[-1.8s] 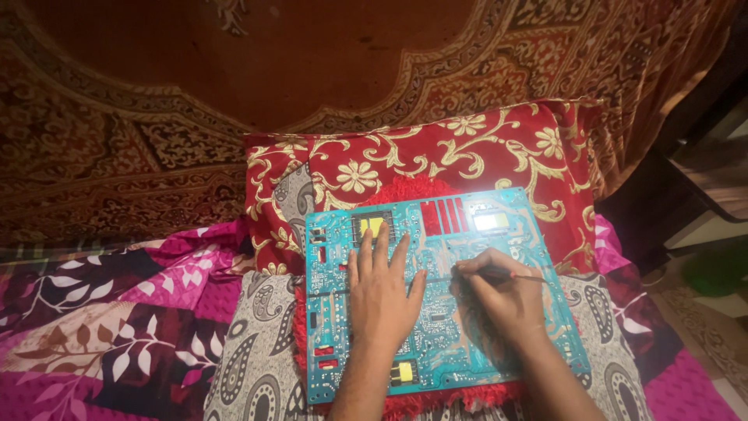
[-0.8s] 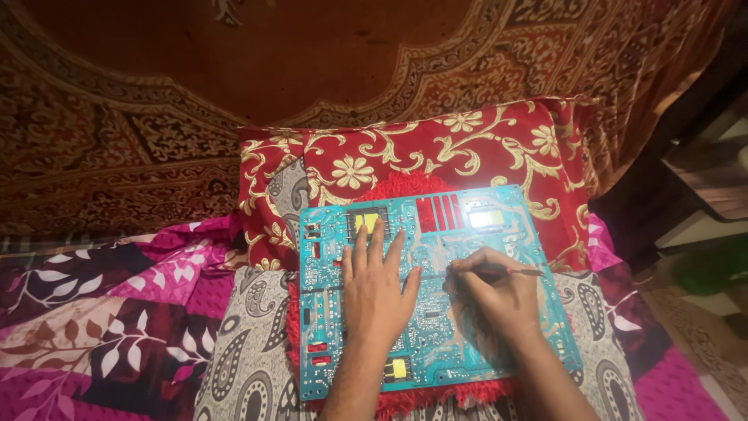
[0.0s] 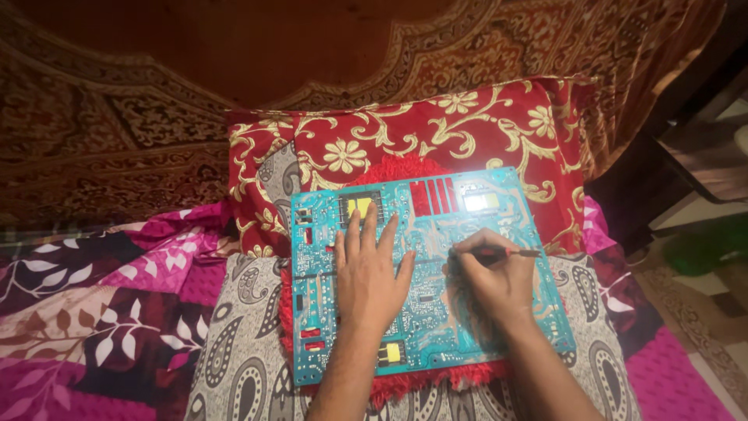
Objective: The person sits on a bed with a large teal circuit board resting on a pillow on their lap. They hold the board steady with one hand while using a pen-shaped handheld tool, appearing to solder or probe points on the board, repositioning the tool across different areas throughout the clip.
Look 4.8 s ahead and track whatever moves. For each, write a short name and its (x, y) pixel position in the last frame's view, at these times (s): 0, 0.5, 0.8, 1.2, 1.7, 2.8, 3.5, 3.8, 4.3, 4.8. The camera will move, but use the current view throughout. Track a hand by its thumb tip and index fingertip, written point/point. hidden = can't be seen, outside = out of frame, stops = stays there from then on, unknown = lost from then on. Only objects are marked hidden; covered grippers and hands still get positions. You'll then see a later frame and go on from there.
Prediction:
right hand: (460, 254)/(458, 253) (461, 247)/(458, 246) (461, 244)/(460, 243) (465, 241)/(463, 237) (465, 246)/(463, 243) (460, 250)/(458, 246) (461, 249)/(457, 245) (468, 248)/(463, 245) (473, 247)/(466, 243) (475, 244)/(471, 241)

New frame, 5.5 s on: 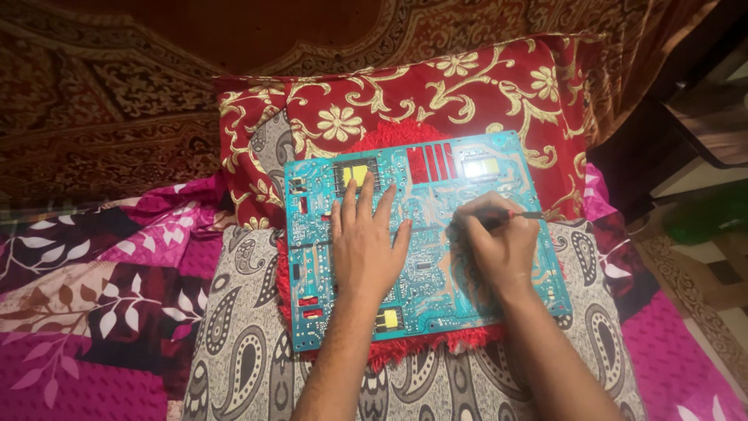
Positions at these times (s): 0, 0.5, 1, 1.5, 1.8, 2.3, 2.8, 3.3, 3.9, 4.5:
red and black pen-shaped tool: (497, 215) (498, 215) (489, 234) (498, 226) (484, 224) (487, 234) (481, 227) stops
right hand: (471, 215)/(466, 212) (466, 213)/(465, 210) (465, 220)/(462, 214) (480, 223)/(466, 210) (461, 225)/(455, 209) (464, 227)/(459, 219) (458, 219)/(452, 211) stops

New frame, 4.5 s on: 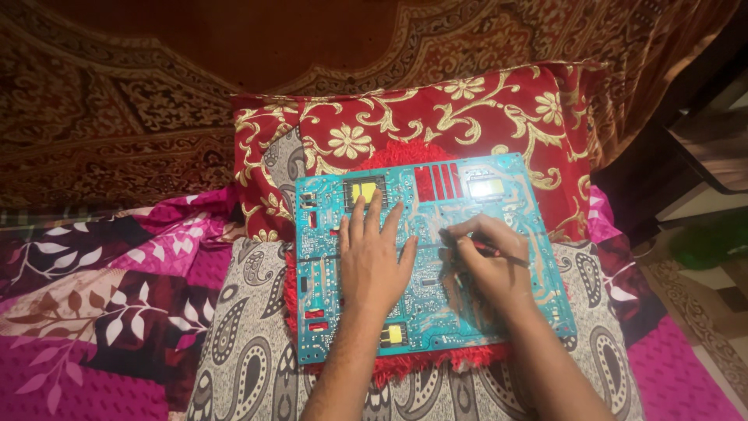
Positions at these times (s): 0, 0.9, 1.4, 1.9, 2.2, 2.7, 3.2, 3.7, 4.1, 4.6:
red and black pen-shaped tool: (485, 248) (488, 253) (488, 252) (486, 255) (494, 268) (501, 281) (500, 285) (495, 286) (486, 267) (484, 260)
left hand: (415, 238)/(397, 202) (415, 238)/(397, 201) (415, 239)/(398, 202) (416, 238)/(399, 202) (417, 238)/(399, 201) (418, 237)/(401, 201) (421, 237)/(402, 201) (419, 237)/(401, 201) (419, 231)/(401, 196) (418, 217)/(401, 184)
right hand: (463, 239)/(456, 232) (466, 242)/(459, 239) (467, 242)/(463, 239) (466, 244)/(463, 241) (468, 253)/(467, 250) (476, 263)/(473, 259) (472, 266)/(469, 258) (469, 268)/(466, 257) (462, 254)/(460, 244) (462, 249)/(461, 238)

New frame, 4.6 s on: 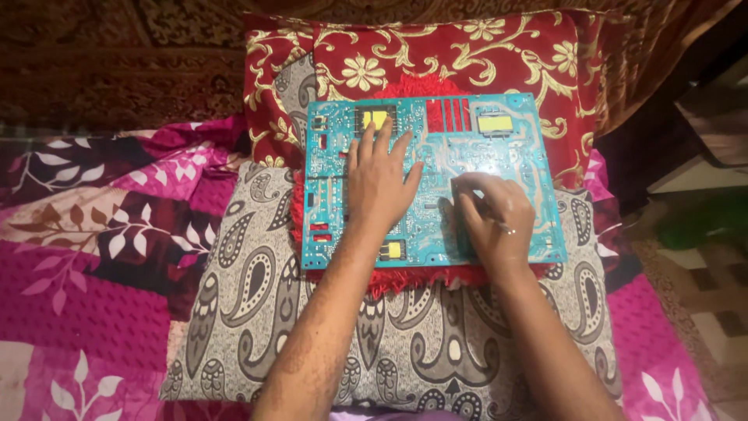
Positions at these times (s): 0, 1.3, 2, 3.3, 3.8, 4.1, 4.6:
red and black pen-shaped tool: (482, 206) (485, 198) (494, 200) (493, 201) (499, 199) stops

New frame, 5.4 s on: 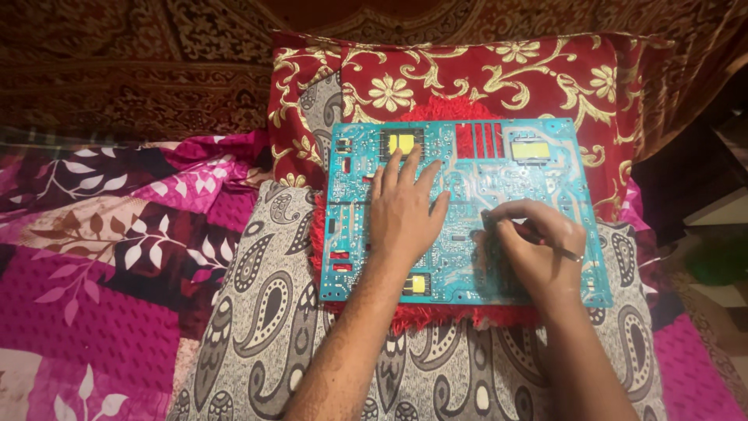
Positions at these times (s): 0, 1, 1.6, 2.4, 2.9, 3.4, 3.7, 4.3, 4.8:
red and black pen-shaped tool: (533, 236) (519, 225) (523, 230) (536, 231) (535, 229) (535, 228) (538, 231) stops

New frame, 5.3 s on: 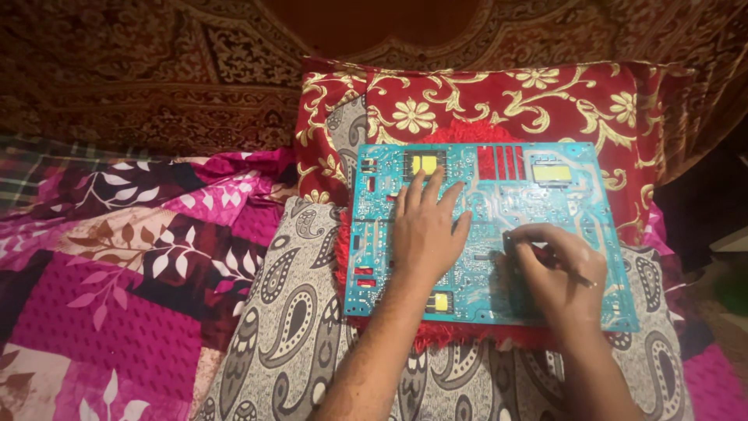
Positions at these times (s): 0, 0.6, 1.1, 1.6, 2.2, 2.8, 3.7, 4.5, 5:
red and black pen-shaped tool: (549, 258) (553, 268) (540, 270) (545, 272) (541, 274) (541, 273) (551, 265) (558, 265) (571, 260)
right hand: (520, 239)/(517, 231) (520, 250)/(516, 240) (512, 252)/(507, 244) (517, 255)/(512, 249) (512, 257)/(506, 250) (514, 255)/(508, 248) (521, 242)/(517, 240) (530, 244)/(523, 239) (536, 240)/(535, 232)

